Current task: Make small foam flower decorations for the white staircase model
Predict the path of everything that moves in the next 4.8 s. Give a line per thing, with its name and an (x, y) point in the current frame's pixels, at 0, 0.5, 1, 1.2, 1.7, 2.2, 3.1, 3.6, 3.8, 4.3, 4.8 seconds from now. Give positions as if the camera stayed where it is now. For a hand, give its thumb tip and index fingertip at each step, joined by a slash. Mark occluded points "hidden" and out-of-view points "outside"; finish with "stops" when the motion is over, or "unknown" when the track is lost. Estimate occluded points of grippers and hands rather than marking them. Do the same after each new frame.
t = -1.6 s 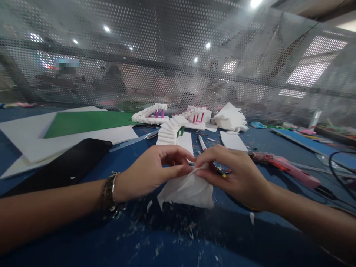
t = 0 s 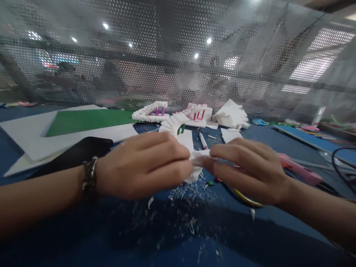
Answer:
white tissue paper sheet: (195, 165) (193, 186) (189, 192) (189, 190) (187, 190) (183, 192) (185, 178) (192, 185) (197, 189) (200, 186) (203, 202)
left hand: (186, 171)/(190, 174) (190, 218)/(189, 224) (181, 213)/(177, 219) (179, 211)/(183, 218) (176, 222)/(176, 219) (167, 217)/(159, 221) (187, 207)/(179, 211) (196, 208)/(191, 216) (200, 212)/(194, 221) (207, 219)/(197, 223) (196, 204)/(197, 212)
right hand: (209, 165)/(207, 173) (204, 221)/(198, 219) (198, 212)/(198, 217) (199, 207)/(199, 214) (194, 212)/(191, 218) (193, 210)/(193, 215) (191, 199)/(192, 208) (202, 214)/(199, 213) (205, 215)/(202, 214) (211, 209)/(207, 212) (213, 203)/(204, 193)

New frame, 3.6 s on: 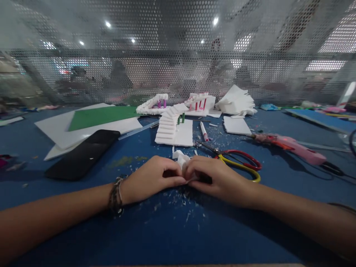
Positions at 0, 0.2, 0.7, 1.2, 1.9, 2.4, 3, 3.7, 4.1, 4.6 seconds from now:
white tissue paper sheet: (183, 162) (186, 165) (187, 162) (189, 173) (190, 175) (188, 184) (181, 194) (181, 196) (181, 199) (183, 203)
left hand: (186, 180)/(182, 187) (188, 182)/(183, 189) (191, 185)/(185, 190) (184, 175)/(185, 181) (191, 184)/(185, 188) (187, 178)/(180, 184) (186, 171)/(187, 181) (185, 175)/(183, 184) (187, 179)/(185, 188) (191, 188)/(185, 195)
right hand: (191, 184)/(188, 183) (192, 185)/(190, 183) (196, 179)/(192, 180) (197, 174)/(189, 165) (191, 179)/(193, 183) (194, 185)/(187, 175) (187, 195)/(187, 186) (191, 184)/(188, 183) (192, 180)/(193, 182) (192, 181)/(196, 183)

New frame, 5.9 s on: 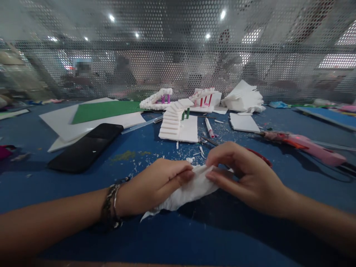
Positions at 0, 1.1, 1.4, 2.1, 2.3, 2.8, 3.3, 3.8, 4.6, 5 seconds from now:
white tissue paper sheet: (188, 190) (186, 197) (186, 193) (193, 187) (191, 189) (192, 192) (192, 195) (192, 202) (188, 200) (189, 204)
left hand: (192, 173)/(184, 189) (192, 177)/(191, 191) (193, 171)/(192, 184) (192, 164)/(191, 170) (190, 163)/(190, 169) (194, 169)/(194, 178) (194, 173)/(199, 178) (199, 181)/(202, 182) (193, 171)/(194, 178) (194, 178)/(198, 183)
right hand: (206, 174)/(205, 169) (202, 178)/(200, 184) (200, 194)/(198, 194) (204, 170)/(196, 164) (194, 174)/(200, 191) (194, 180)/(204, 196) (194, 176)/(215, 194) (195, 172)/(217, 193) (198, 185)/(194, 185) (198, 180)/(196, 188)

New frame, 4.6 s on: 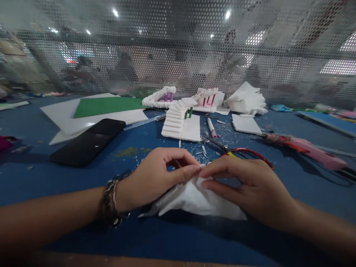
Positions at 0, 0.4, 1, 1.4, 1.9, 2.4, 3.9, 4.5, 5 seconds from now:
white tissue paper sheet: (194, 198) (194, 201) (197, 202) (207, 185) (208, 183) (204, 192) (203, 195) (208, 208) (216, 227)
left hand: (198, 169)/(199, 176) (199, 176)/(203, 181) (202, 181)/(204, 182) (191, 180)/(205, 172) (181, 138)/(189, 135) (202, 174)/(200, 176) (201, 174)/(200, 183) (207, 190)/(208, 197) (213, 185)/(214, 192)
right hand: (204, 183)/(200, 183) (204, 179)/(201, 186) (202, 172)/(198, 168) (211, 160)/(214, 165) (213, 156)/(217, 160) (207, 182)/(206, 163) (204, 177)/(208, 180) (204, 172)/(212, 174) (208, 176)/(203, 179)

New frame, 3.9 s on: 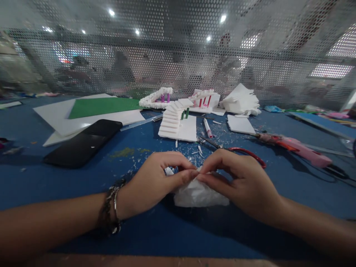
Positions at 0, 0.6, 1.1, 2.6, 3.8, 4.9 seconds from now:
white tissue paper sheet: (198, 192) (203, 204) (210, 222) (200, 198) (194, 198) (194, 198)
left hand: (196, 172)/(195, 181) (202, 187)/(203, 193) (207, 183)/(209, 189) (196, 168)/(205, 172) (194, 166)/(198, 178) (195, 170)/(199, 175)
right hand: (199, 175)/(203, 178) (198, 170)/(206, 172) (203, 174)/(198, 177) (209, 171)/(207, 170) (204, 181)/(204, 189) (200, 169)/(202, 174)

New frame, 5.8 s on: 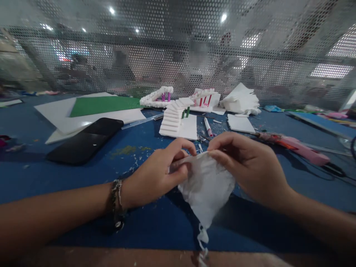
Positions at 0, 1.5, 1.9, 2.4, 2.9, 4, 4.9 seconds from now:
white tissue paper sheet: (205, 187) (196, 200) (193, 198) (190, 197) (191, 203) (190, 197) (195, 205)
left hand: (185, 166)/(194, 159) (199, 168)/(188, 181) (197, 164)/(197, 177) (195, 166)/(195, 180) (194, 169)/(185, 187) (194, 163)/(197, 179) (196, 167)/(186, 187)
right hand: (209, 152)/(210, 155) (203, 163)/(203, 165) (203, 173)/(191, 167) (202, 173)/(197, 172) (196, 172)/(203, 172) (201, 168)/(206, 172) (202, 169)/(201, 173)

